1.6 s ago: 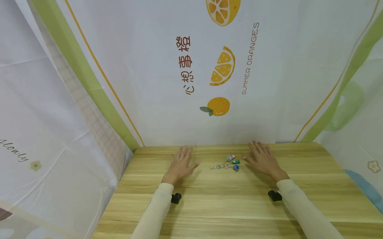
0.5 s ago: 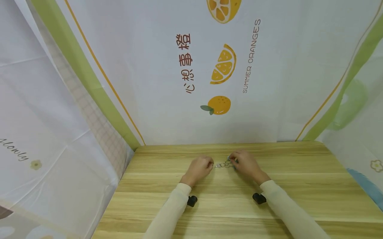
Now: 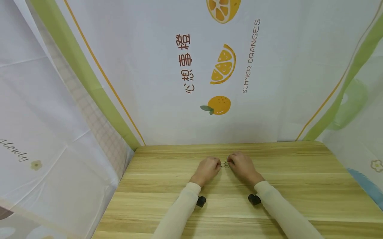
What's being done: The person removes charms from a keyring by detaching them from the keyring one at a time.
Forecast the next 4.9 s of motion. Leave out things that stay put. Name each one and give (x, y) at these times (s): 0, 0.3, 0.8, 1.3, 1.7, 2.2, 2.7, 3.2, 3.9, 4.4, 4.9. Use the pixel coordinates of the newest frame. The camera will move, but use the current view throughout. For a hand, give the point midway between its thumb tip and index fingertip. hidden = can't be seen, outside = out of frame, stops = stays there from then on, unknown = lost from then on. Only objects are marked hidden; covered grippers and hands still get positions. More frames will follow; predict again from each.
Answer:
left hand: (218, 166) (220, 166) (222, 169) (221, 168) (219, 164) (219, 161) (217, 158) stops
right hand: (225, 163) (225, 163) (225, 165) (225, 164) (225, 160) (222, 157) (220, 157) stops

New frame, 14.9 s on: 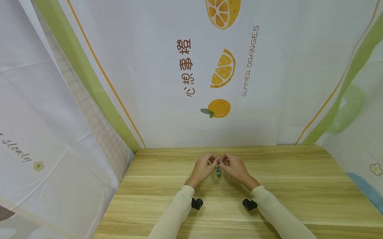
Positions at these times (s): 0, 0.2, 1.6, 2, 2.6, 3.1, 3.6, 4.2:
blue charm with small ring: (218, 166) (218, 166) (222, 163) (225, 165) (228, 162) (234, 161) (240, 159) (249, 159)
right hand: (218, 163) (217, 163) (222, 159) (224, 158) (227, 156) (233, 154) (241, 152) (249, 151)

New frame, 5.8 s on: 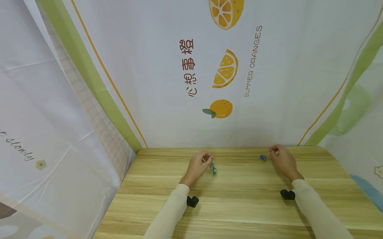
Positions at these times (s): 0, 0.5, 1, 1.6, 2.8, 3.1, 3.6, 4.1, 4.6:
right hand: (268, 150) (274, 153) (278, 156) (279, 158) (263, 154) (249, 155) (227, 159) (214, 162) (213, 163)

